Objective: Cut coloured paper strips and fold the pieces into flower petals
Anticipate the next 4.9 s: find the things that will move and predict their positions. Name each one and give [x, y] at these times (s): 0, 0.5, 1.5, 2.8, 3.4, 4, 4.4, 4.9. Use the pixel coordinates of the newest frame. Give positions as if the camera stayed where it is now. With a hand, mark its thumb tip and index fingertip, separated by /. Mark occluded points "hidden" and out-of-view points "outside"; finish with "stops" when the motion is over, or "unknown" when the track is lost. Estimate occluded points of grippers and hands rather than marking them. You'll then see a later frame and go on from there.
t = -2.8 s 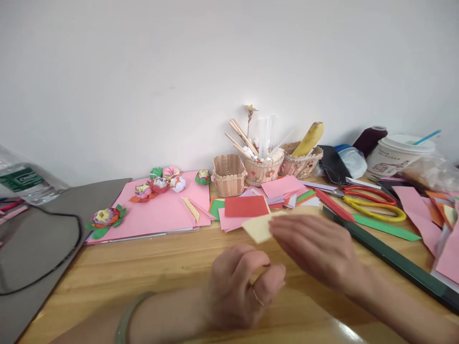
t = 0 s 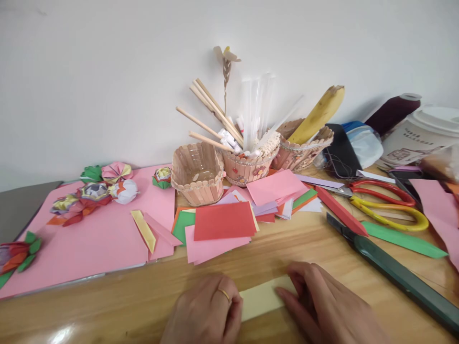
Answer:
pale yellow paper sheet: [264, 298] [265, 294] [259, 304] [255, 297] [273, 343] [270, 335] outside [284, 341]
left hand: [225, 293]/[233, 310] [251, 304]/[275, 302] [221, 342]/[227, 317] outside/[224, 312] outside/[277, 311] outside/[266, 282] outside/[263, 317] outside
right hand: [284, 285]/[291, 283] [287, 286]/[293, 288] outside/[294, 310] [292, 310]/[286, 281] outside outside outside outside

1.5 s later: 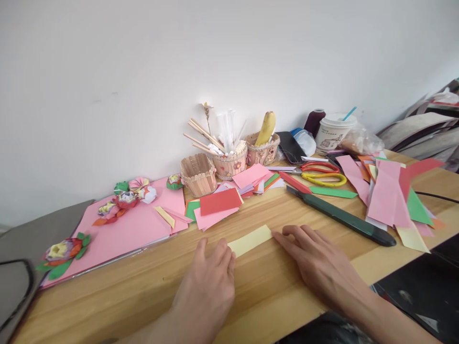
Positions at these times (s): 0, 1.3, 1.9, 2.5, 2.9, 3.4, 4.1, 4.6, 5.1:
pale yellow paper sheet: [249, 241] [247, 242] [257, 253] [255, 250] [269, 257] stops
left hand: [229, 271]/[231, 257] [223, 282]/[229, 259] [258, 269]/[258, 237] [244, 264]/[251, 225] [245, 262]/[252, 247] [240, 274]/[251, 268] [249, 300]/[257, 282] [250, 298]/[257, 282] [246, 302]/[256, 286]
right hand: [291, 249]/[269, 237] [269, 240]/[265, 228] [274, 273]/[280, 275] [271, 274]/[254, 267] [270, 279]/[269, 285] [270, 269]/[273, 280] stops

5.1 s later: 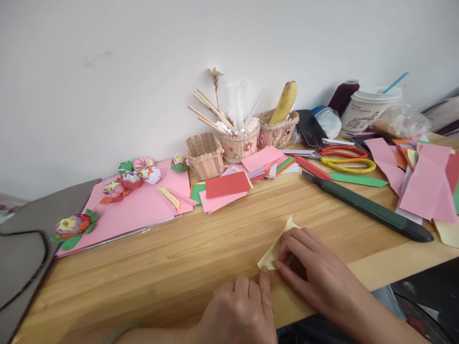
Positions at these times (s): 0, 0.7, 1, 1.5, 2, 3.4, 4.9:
pale yellow paper sheet: [279, 246] [270, 255] [282, 270] [282, 270] [280, 274] [279, 276] [276, 249]
left hand: [254, 288]/[264, 273] [245, 248]/[251, 239] [244, 241]/[251, 235] [245, 241]/[252, 234] [252, 237]/[248, 242] [255, 239]/[255, 239] [268, 266]/[270, 259]
right hand: [280, 255]/[284, 266] [267, 291]/[259, 277] [274, 237]/[277, 241] [276, 231]/[269, 225] [279, 246]/[267, 245] [285, 252]/[269, 246] [289, 280]/[272, 251]

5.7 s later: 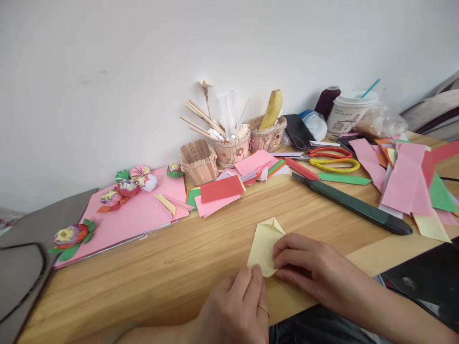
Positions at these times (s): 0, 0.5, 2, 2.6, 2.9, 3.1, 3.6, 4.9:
pale yellow paper sheet: [266, 247] [264, 247] [272, 248] [279, 257] [278, 261] [276, 262] [275, 264] [275, 254]
left hand: [258, 288]/[265, 281] [253, 288]/[261, 292] [253, 263]/[257, 260] [255, 252]/[259, 246] [254, 246]/[258, 241] [254, 248]/[258, 242] [252, 249]/[259, 240] [250, 248]/[256, 239]
right hand: [277, 264]/[276, 274] [276, 255]/[281, 268] [276, 276]/[269, 279] [269, 228]/[270, 233] [270, 232]/[266, 237] [270, 239]/[268, 241] [271, 240]/[271, 245] [313, 250]/[297, 247]

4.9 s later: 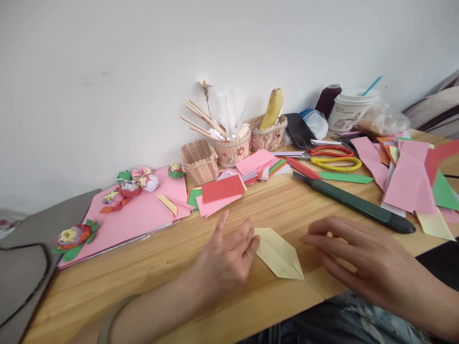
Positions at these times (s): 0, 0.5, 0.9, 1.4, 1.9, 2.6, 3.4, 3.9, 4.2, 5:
pale yellow paper sheet: [277, 253] [272, 253] [268, 237] [265, 232] [265, 229] [266, 228] [266, 229] [268, 229] [268, 231] [262, 256]
left hand: [252, 247]/[258, 238] [253, 247]/[253, 249] [254, 246]/[255, 248] [251, 240]/[253, 247] [252, 236]/[256, 243] [251, 236]/[253, 241] [249, 233]/[254, 238] [261, 242]/[267, 241] [252, 249]/[257, 246] [253, 244]/[260, 234]
right hand: [316, 249]/[299, 246] [308, 274]/[290, 264] [298, 241]/[286, 238] [290, 240]/[285, 242] [286, 231]/[284, 238] [286, 226]/[285, 236] [288, 224]/[286, 235] [307, 252]/[284, 239] [310, 256]/[288, 239] [284, 251]/[256, 241]

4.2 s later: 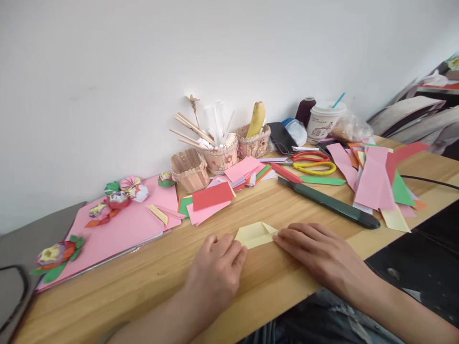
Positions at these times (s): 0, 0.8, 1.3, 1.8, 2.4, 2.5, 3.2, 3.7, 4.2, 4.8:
pale yellow paper sheet: [255, 235] [250, 259] [254, 247] [255, 249] [254, 246] [255, 244] [253, 243] stops
left hand: [240, 253]/[245, 250] [242, 249]/[248, 238] [239, 242]/[244, 243] [243, 254]/[243, 252] [240, 249]/[243, 256] [238, 246]/[243, 253] [240, 246]/[240, 251] [238, 243]/[237, 249] [238, 244]/[235, 251] [238, 245]/[252, 244]
right hand: [293, 255]/[273, 241] [269, 253]/[243, 245] [275, 249]/[266, 242] [275, 255]/[267, 250] [276, 250]/[268, 250] [276, 248]/[272, 253] [272, 243]/[271, 251] [271, 241]/[272, 251] [273, 241]/[273, 248] [271, 254]/[255, 244]

